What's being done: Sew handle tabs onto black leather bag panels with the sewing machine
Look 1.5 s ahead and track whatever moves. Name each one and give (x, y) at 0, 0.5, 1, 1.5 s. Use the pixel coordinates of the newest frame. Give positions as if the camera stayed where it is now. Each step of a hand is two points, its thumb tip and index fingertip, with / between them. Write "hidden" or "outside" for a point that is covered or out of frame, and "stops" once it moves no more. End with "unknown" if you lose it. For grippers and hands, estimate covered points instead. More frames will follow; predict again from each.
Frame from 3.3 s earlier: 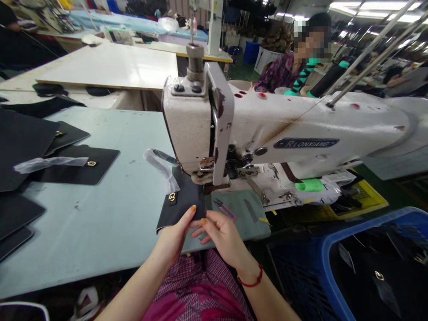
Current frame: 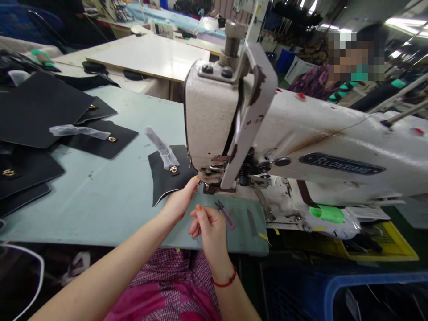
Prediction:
black leather bag panel with wrapped handle: (171, 172) (167, 184) (163, 197) (161, 204)
right hand: (199, 206)/(190, 217) (216, 207)/(211, 223) (203, 190)/(199, 207) (201, 191)/(203, 209)

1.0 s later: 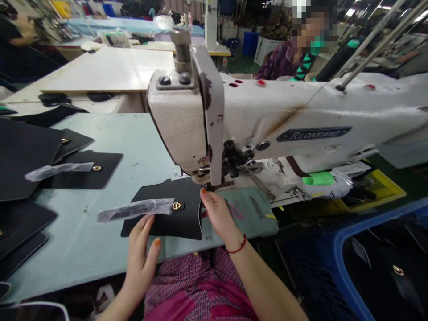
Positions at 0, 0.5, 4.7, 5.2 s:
black leather bag panel with wrapped handle: (166, 210) (166, 217) (144, 193) (145, 223)
left hand: (159, 241)/(156, 219) (187, 221)/(190, 182) (197, 184)/(196, 193) (196, 182)/(202, 193)
right hand: (202, 192)/(204, 209) (201, 194)/(208, 210) (197, 212)/(190, 230) (197, 216)/(190, 233)

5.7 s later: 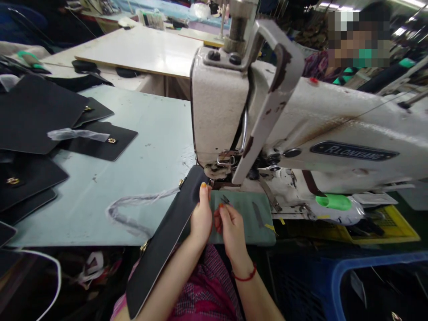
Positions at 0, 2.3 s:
black leather bag panel with wrapped handle: (167, 239) (200, 242)
left hand: (206, 191)/(214, 195) (210, 172)/(211, 173)
right hand: (220, 204)/(215, 218) (209, 192)/(217, 208)

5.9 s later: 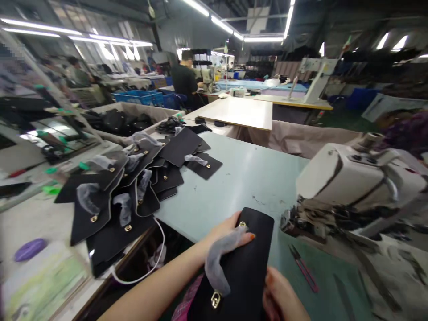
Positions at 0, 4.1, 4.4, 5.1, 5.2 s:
black leather bag panel with wrapped handle: (241, 267) (275, 185) stops
black leather bag panel with wrapped handle: hidden (233, 238) (224, 239) (266, 276) (267, 275)
right hand: (265, 270)/(251, 269) (274, 227)/(273, 243) (289, 238)/(284, 252) (325, 283)/(320, 281) (331, 291)/(322, 285)

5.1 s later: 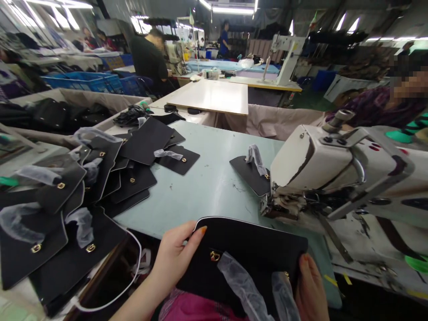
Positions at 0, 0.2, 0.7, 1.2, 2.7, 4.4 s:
black leather bag panel with wrapped handle: (247, 263) (248, 262) (246, 232) (237, 200) (250, 191) (243, 178)
left hand: (205, 232)/(208, 238) (205, 219)/(204, 227) (213, 270)/(222, 259) (247, 226)/(240, 219) (256, 204)/(252, 206) (255, 201)/(250, 201)
right hand: (299, 254)/(295, 252) (303, 260)/(297, 255) (270, 237)/(265, 253) (255, 242)/(245, 247) (266, 213)/(253, 222) (262, 206)/(252, 217)

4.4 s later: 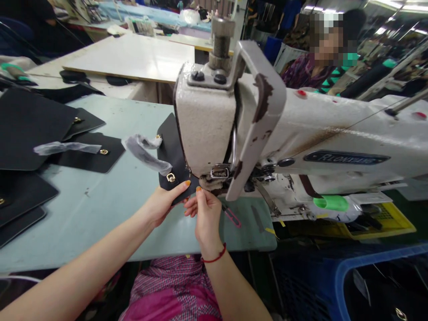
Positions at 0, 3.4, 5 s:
black leather bag panel with wrapped handle: (174, 160) (157, 213) (151, 210)
left hand: (191, 184)/(189, 185) (170, 275)/(181, 255) (175, 208)/(186, 200)
right hand: (200, 188)/(190, 203) (214, 206)/(209, 199) (208, 196)/(209, 211)

